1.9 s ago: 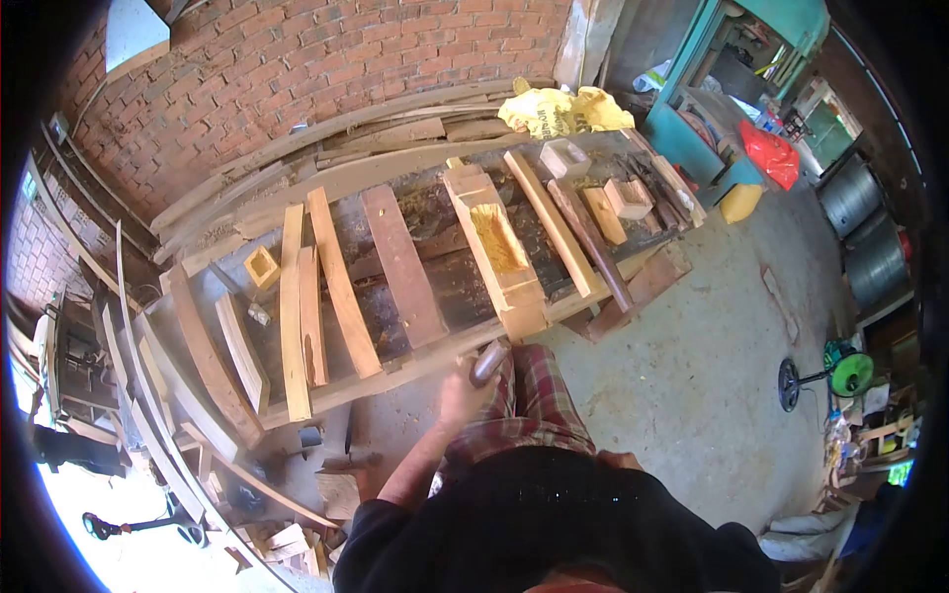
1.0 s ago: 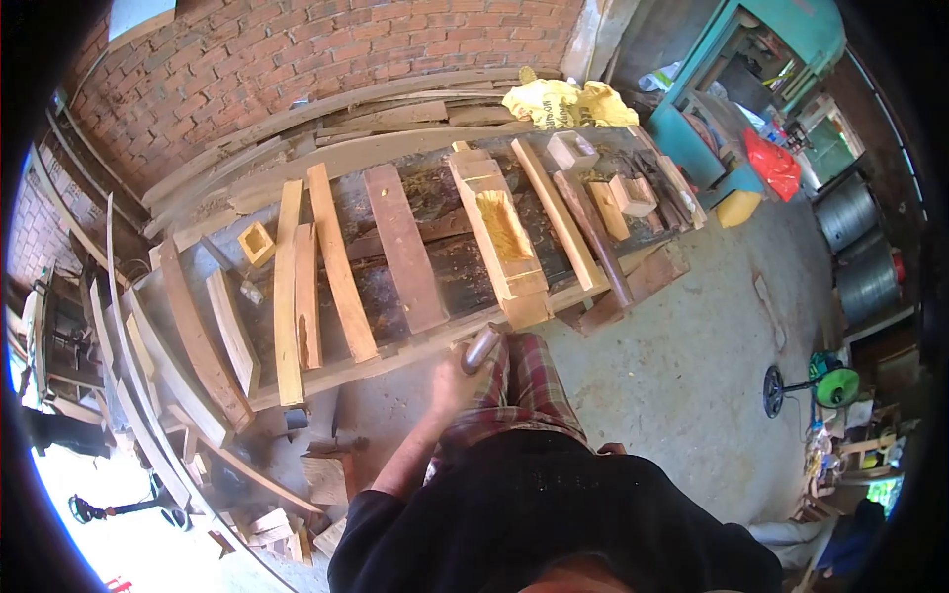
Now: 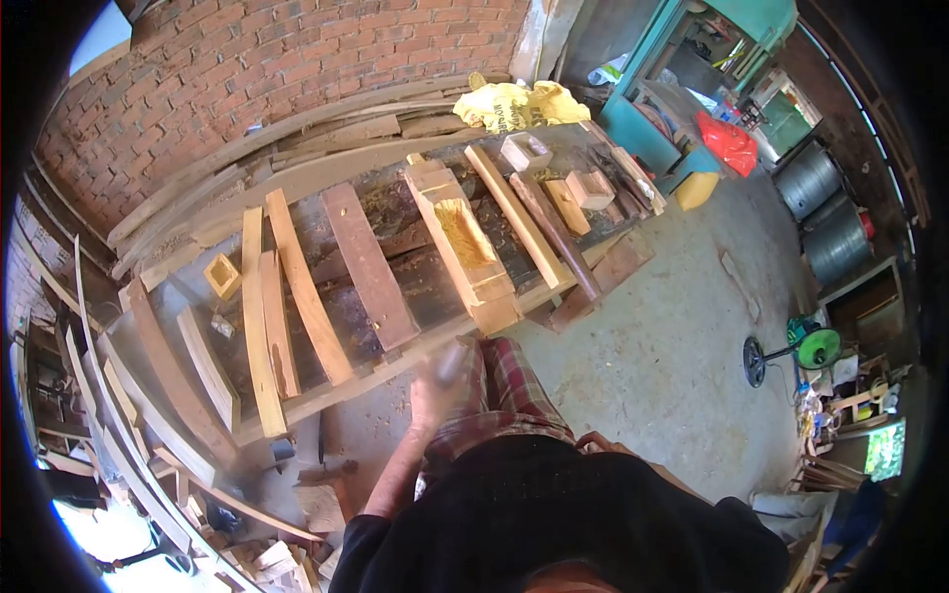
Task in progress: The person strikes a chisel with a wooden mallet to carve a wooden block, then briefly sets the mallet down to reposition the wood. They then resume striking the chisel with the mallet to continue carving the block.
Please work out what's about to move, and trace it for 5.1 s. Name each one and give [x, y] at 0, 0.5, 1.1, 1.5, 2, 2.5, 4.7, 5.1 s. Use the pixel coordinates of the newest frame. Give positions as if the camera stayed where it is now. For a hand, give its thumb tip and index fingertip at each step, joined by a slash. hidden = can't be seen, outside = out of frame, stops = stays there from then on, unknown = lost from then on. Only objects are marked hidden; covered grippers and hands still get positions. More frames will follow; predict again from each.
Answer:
wooden-handled chisel: [445, 374] [417, 429] [425, 446] [438, 414] [565, 299] [541, 282] [510, 298] [511, 298]
dark wooden club mallet: [556, 233] [556, 233] [556, 233] [556, 233] [554, 227] [588, 225] [572, 354] [565, 356]
left hand: [464, 374]/[442, 362] [459, 418]/[440, 402] [444, 451]/[442, 440] [477, 411]/[468, 394] [560, 313]/[581, 287] [541, 294]/[555, 273] [528, 288]/[517, 287] [530, 288]/[518, 286]
right hand: [583, 448]/[577, 443] [588, 444]/[583, 451] [569, 444]/[568, 442] [575, 449]/[571, 450] [578, 272]/[593, 262] [581, 294]/[588, 289] [568, 395]/[575, 379] [554, 382]/[567, 371]

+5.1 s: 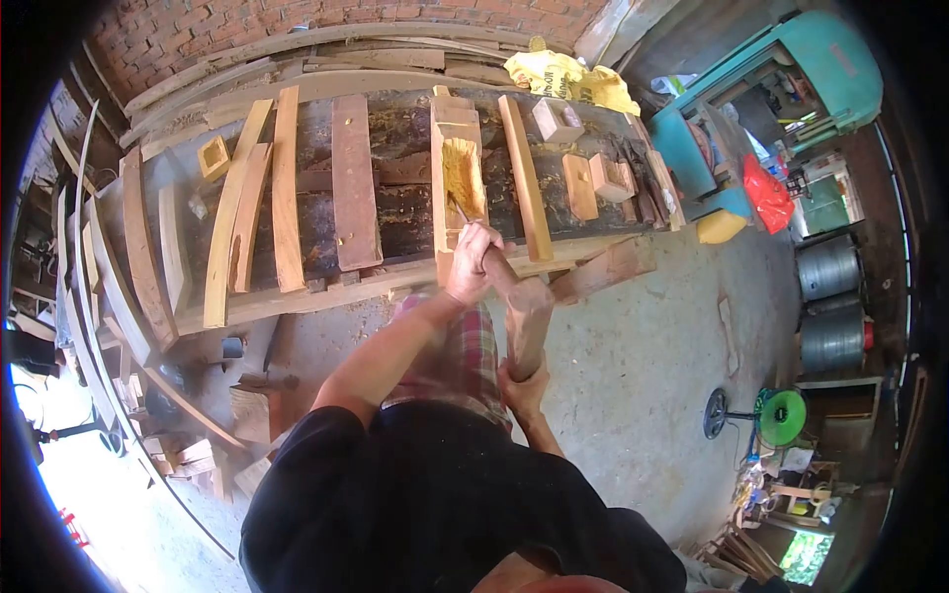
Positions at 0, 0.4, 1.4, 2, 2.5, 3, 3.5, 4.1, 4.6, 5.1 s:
wooden-handled chisel: [486, 255] [488, 258] [486, 255] [486, 249] [499, 262] [502, 262] [490, 251] [500, 253] [502, 245] [503, 245]
dark wooden club mallet: [525, 335] [556, 320] [623, 398] [557, 318] [623, 387] [574, 336] [577, 323] [638, 392] [552, 322] [660, 404]
left hand: [511, 251]/[498, 244] [507, 251]/[495, 244] [507, 246]/[497, 243] [507, 242]/[497, 237] [516, 251]/[509, 247] [520, 244]/[510, 242] [509, 234]/[498, 232] [518, 240]/[509, 237] stops
right hand: [505, 359]/[522, 352] [525, 351]/[547, 344] [534, 379]/[562, 361] [526, 361]/[554, 348] [547, 377]/[577, 365] [531, 366]/[563, 357] [535, 360]/[560, 348] [551, 374]/[578, 359] [532, 364]/[555, 350] [565, 382]/[584, 358]

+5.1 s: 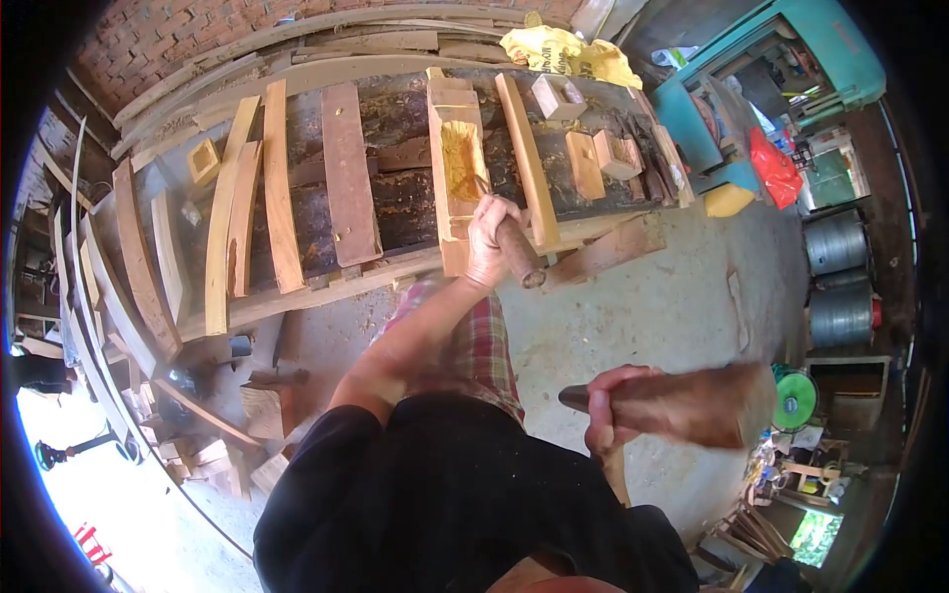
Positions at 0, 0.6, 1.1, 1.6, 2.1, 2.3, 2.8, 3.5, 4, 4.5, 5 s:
dark wooden club mallet: [675, 405] [567, 306] [645, 386] [555, 308] [624, 335] [610, 337] [570, 319] [590, 346] [595, 329] [570, 316] [643, 339]
right hand: [576, 375]/[596, 349] [545, 334]/[570, 319] [561, 393]/[579, 371] [543, 340]/[561, 325] [560, 367]/[587, 351] [562, 356]/[569, 345] [540, 348]/[561, 333] [538, 375]/[572, 350] [551, 364]/[593, 337] [544, 351]/[575, 329] [570, 374]/[608, 347]

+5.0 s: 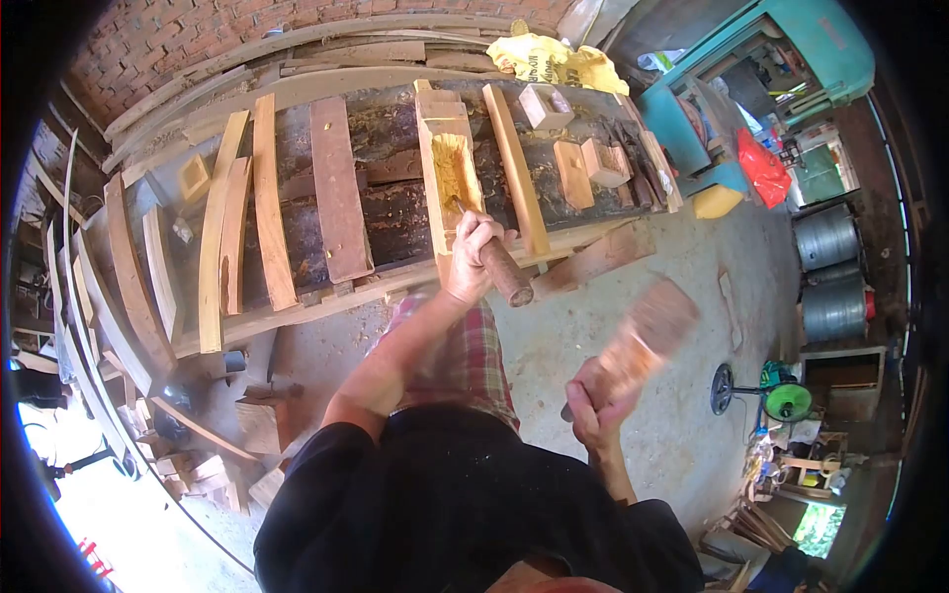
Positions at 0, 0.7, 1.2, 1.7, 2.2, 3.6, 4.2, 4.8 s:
dark wooden club mallet: [635, 348] [549, 314] [593, 317] [630, 336] [592, 322] [601, 318] [554, 339] [597, 350]
right hand: [564, 385]/[600, 357] [539, 355]/[558, 335] [552, 349]/[575, 334] [568, 376]/[594, 354] [550, 361]/[583, 336] [567, 348]/[593, 325] [521, 372]/[541, 358] [539, 364]/[573, 349]

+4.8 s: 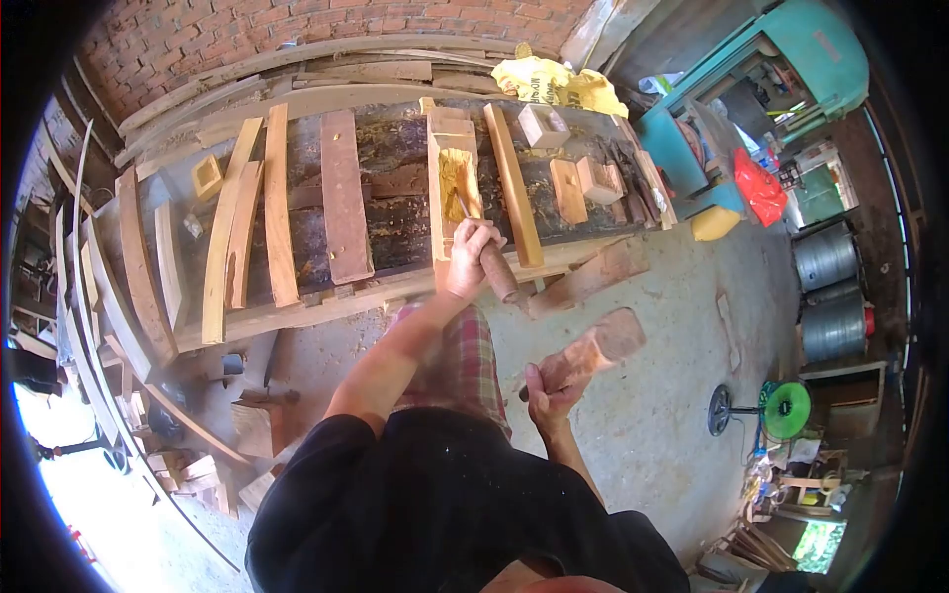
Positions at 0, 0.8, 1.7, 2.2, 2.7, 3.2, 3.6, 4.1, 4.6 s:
wooden-handled chisel: [486, 252] [491, 256] [473, 252] [488, 259] [496, 233] [490, 257] [481, 269] stops
dark wooden club mallet: [586, 354] [565, 334] [595, 329] [567, 322] [550, 309] [571, 317] [539, 358] [466, 375] [463, 368]
left hand: [498, 245]/[496, 239] [505, 250]/[502, 244] [492, 242]/[486, 238] [502, 251]/[497, 243] [518, 237]/[506, 225] [508, 251]/[499, 246] [492, 257]/[493, 254] stops
right hand: [529, 366]/[562, 354] [536, 375]/[565, 351] [529, 358]/[560, 335] [537, 366]/[561, 341] [542, 358]/[568, 333] [541, 355]/[565, 337] [523, 385]/[540, 375] [471, 407]/[483, 382] [468, 401]/[481, 378]

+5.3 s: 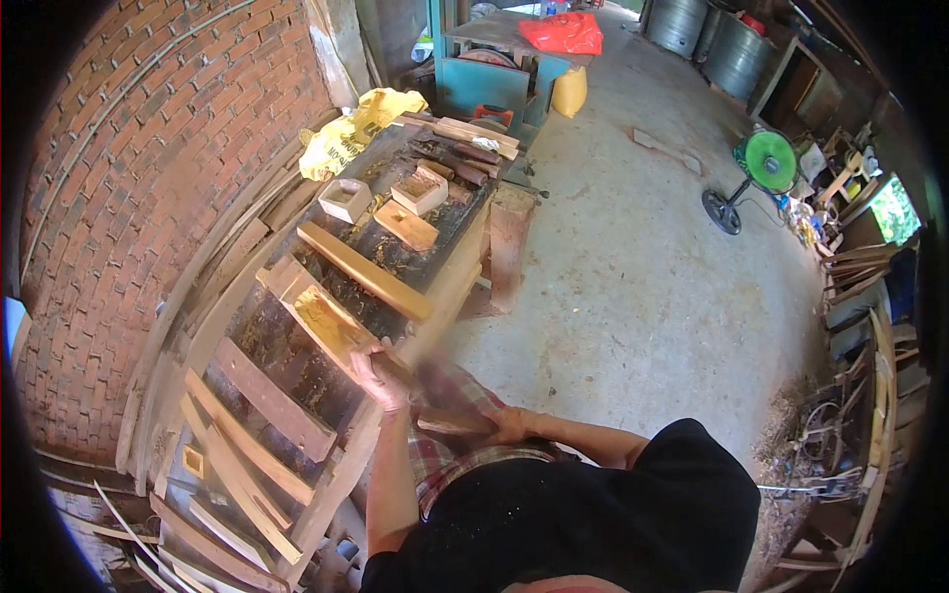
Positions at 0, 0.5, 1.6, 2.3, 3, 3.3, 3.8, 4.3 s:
wooden-handled chisel: [384, 368] [385, 367] [384, 366] [385, 366] [387, 360] [380, 338] [386, 341] [378, 351]
dark wooden club mallet: [461, 424] [464, 423] [464, 423] [464, 424] [487, 410] [533, 387] [529, 338] [543, 351]
left hand: [383, 345]/[378, 351] [379, 347]/[380, 352] [387, 347]/[380, 348] [386, 348]/[379, 351] [387, 343]/[379, 341] [386, 321]/[373, 324] [392, 326]/[380, 329] [380, 328]/[368, 337]
right hand: [485, 444]/[482, 413] [486, 446]/[482, 415] [485, 445]/[481, 413] [485, 445]/[480, 411] [509, 444]/[501, 420] [543, 417]/[534, 400] [525, 403]/[527, 360] [507, 411]/[510, 374]

